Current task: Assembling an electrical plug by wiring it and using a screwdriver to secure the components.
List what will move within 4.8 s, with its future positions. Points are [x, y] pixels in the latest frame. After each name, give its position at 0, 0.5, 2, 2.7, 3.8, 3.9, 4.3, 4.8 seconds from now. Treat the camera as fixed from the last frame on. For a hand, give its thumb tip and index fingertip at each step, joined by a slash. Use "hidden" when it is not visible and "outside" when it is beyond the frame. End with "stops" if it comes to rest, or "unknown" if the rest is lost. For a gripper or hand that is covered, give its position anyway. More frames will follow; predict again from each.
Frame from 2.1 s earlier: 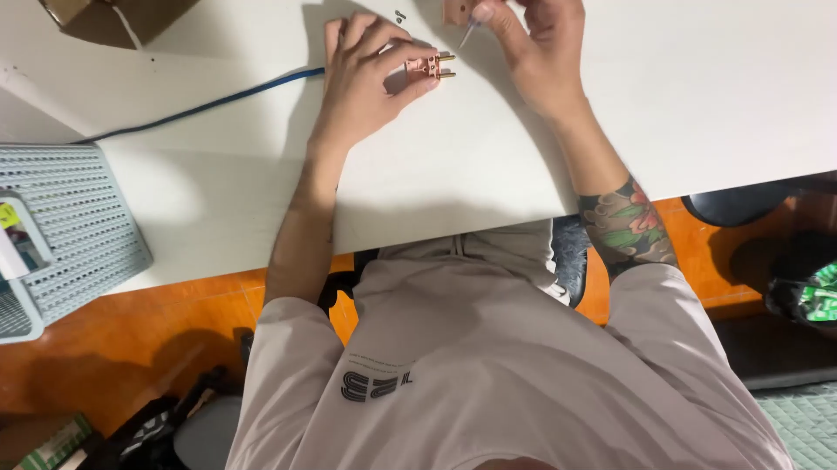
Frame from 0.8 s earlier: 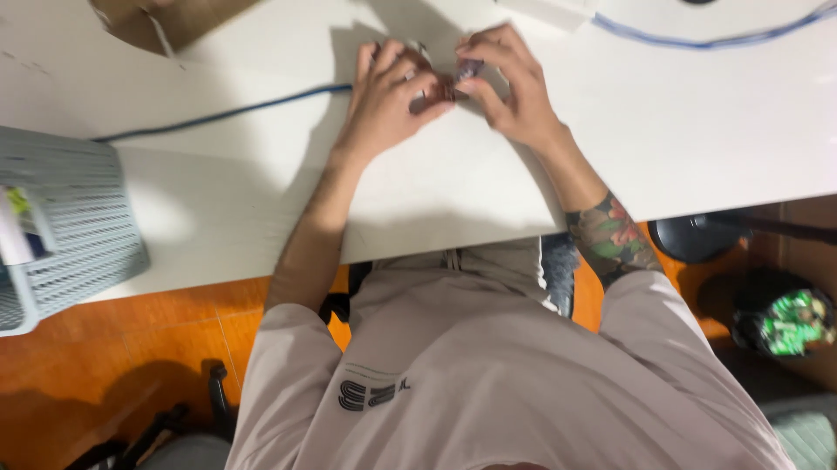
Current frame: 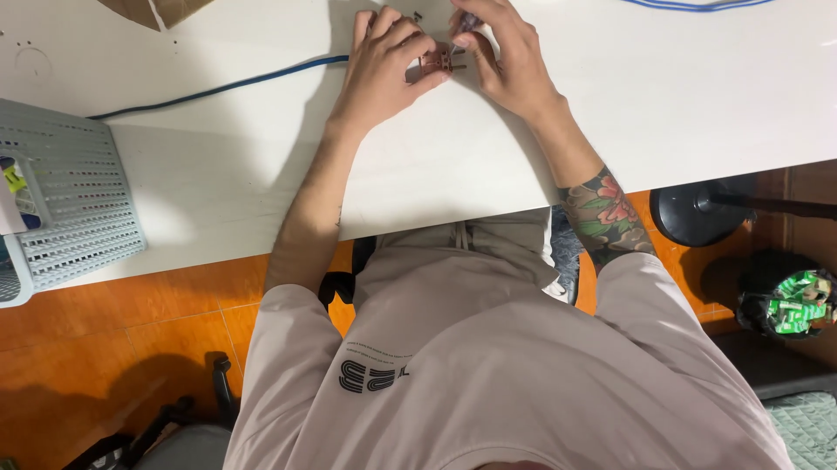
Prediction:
pink plug body with two prongs: [438, 60] [439, 61] [435, 64] [435, 64] [440, 51] [442, 50] outside outside
pink plug cover: hidden hidden [461, 17] [440, 61] [443, 47] [446, 46] outside outside
clear-handled screwdriver: [464, 29] [464, 26] [506, 11] [470, 55] [479, 35] [480, 34] [475, 10] [462, 4]
left hand: [450, 74]/[428, 61] [447, 69]/[427, 62] [412, 31]/[415, 23] [414, 45]/[408, 43] [443, 57]/[447, 38] [445, 65]/[445, 45] outside outside
right hand: [459, 30]/[454, 4] [463, 29]/[452, 1] [457, 38]/[469, 9] [443, 82]/[443, 45] [441, 67]/[454, 34] [441, 65]/[453, 34] [429, 23]/outside [426, 15]/[429, 11]

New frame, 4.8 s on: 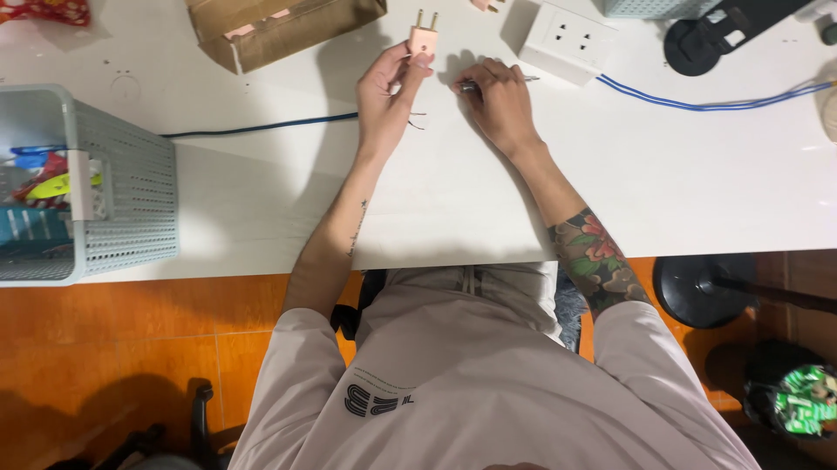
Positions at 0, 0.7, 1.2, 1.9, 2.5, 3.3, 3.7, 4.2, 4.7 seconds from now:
pink plug body with two prongs: [422, 39] [468, 78] [474, 89] [419, 45] [429, 53] [442, 58] stops
pink plug cover: [422, 43] [471, 79] [476, 92] [419, 47] [430, 56] [445, 61] stops
clear-handled screwdriver: [489, 82] [503, 98] [527, 75] [497, 71] [486, 86] [483, 75] [490, 78] stops
left hand: [424, 59]/[423, 42] [470, 96]/[475, 82] [459, 91]/[472, 84] [405, 57]/[413, 57] [418, 62]/[425, 58] [438, 77]/[432, 63] stops
right hand: [458, 87]/[461, 85] [484, 84]/[481, 82] [488, 84]/[511, 57] [494, 84]/[504, 75] [482, 89]/[484, 75] [491, 76]/[486, 75] [483, 83]/[488, 76] stops

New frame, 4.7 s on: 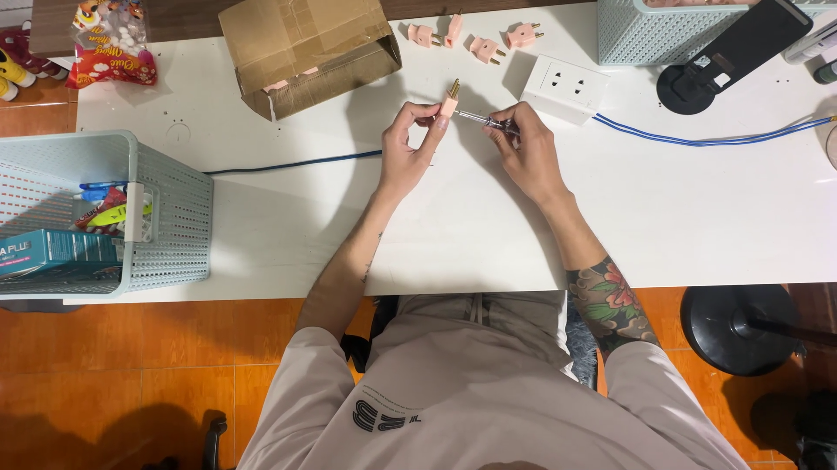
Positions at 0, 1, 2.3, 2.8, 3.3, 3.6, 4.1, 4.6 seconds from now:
clear-handled screwdriver: [493, 123] [491, 123] [472, 137] [484, 138] [495, 140] stops
right hand: [486, 129]/[493, 121] [489, 127]/[492, 120] [469, 139]/[473, 128] [443, 136]/[444, 143] [441, 99]/[443, 104] [476, 139]/[478, 141] [477, 113]/[480, 112] [328, 30]/[340, 23]

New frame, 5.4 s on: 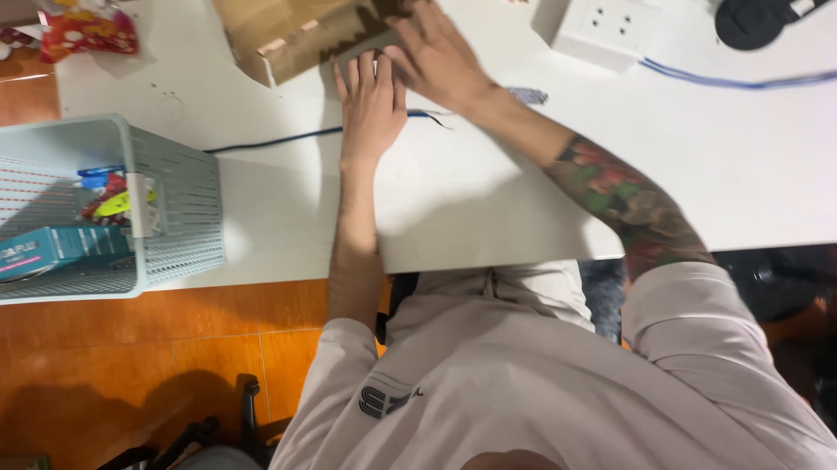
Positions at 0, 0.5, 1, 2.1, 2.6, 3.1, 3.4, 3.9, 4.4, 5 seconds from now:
clear-handled screwdriver: [521, 94] [496, 84] hidden [487, 87] stops
dark blue cable with stripped ends: [327, 131] [331, 117] [374, 121] [332, 134] stops
left hand: [398, 81]/[389, 65] [440, 97]/[427, 97] [480, 102]/[479, 120] [485, 111]/[475, 117] [488, 111]/[479, 118] [485, 111]/[477, 117] [484, 111]/[474, 118] [480, 113]/[469, 120] stops
right hand: [385, 44]/[389, 19] [512, 83]/[507, 71] [496, 105]/[498, 99] [497, 104]/[499, 102] [489, 114]/[491, 98] [492, 113]/[492, 97] [491, 113]/[492, 102] [494, 108]/[495, 103] stops

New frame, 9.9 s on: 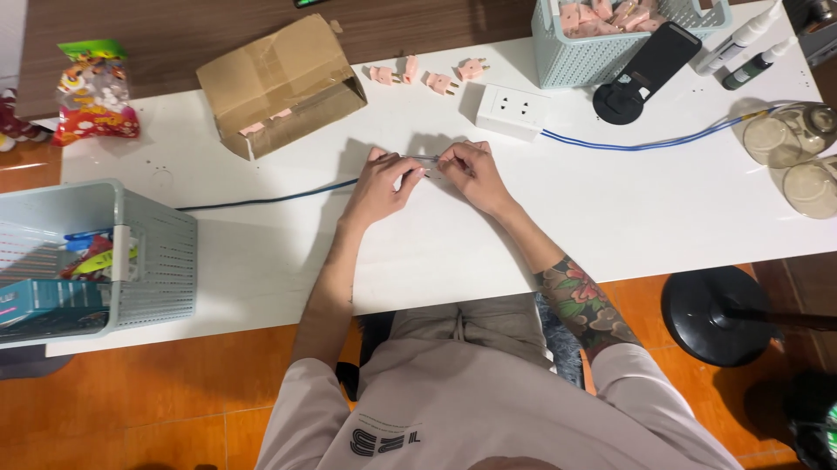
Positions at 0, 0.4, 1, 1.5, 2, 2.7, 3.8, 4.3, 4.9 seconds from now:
left hand: [424, 171]/[421, 176] [422, 172]/[418, 176] [417, 172]/[414, 177] [418, 172]/[411, 179] [421, 172]/[415, 179] [424, 172]/[417, 176] [420, 173]/[414, 179] [415, 174]/[409, 181] [424, 137]/[424, 113]
right hand: [439, 165]/[438, 168] [438, 172]/[437, 164] [433, 172]/[433, 167] [434, 174]/[434, 171] [437, 173]/[437, 171] [435, 171]/[438, 169] [434, 172]/[436, 171] [437, 176]/[434, 165] [478, 167]/[478, 154]

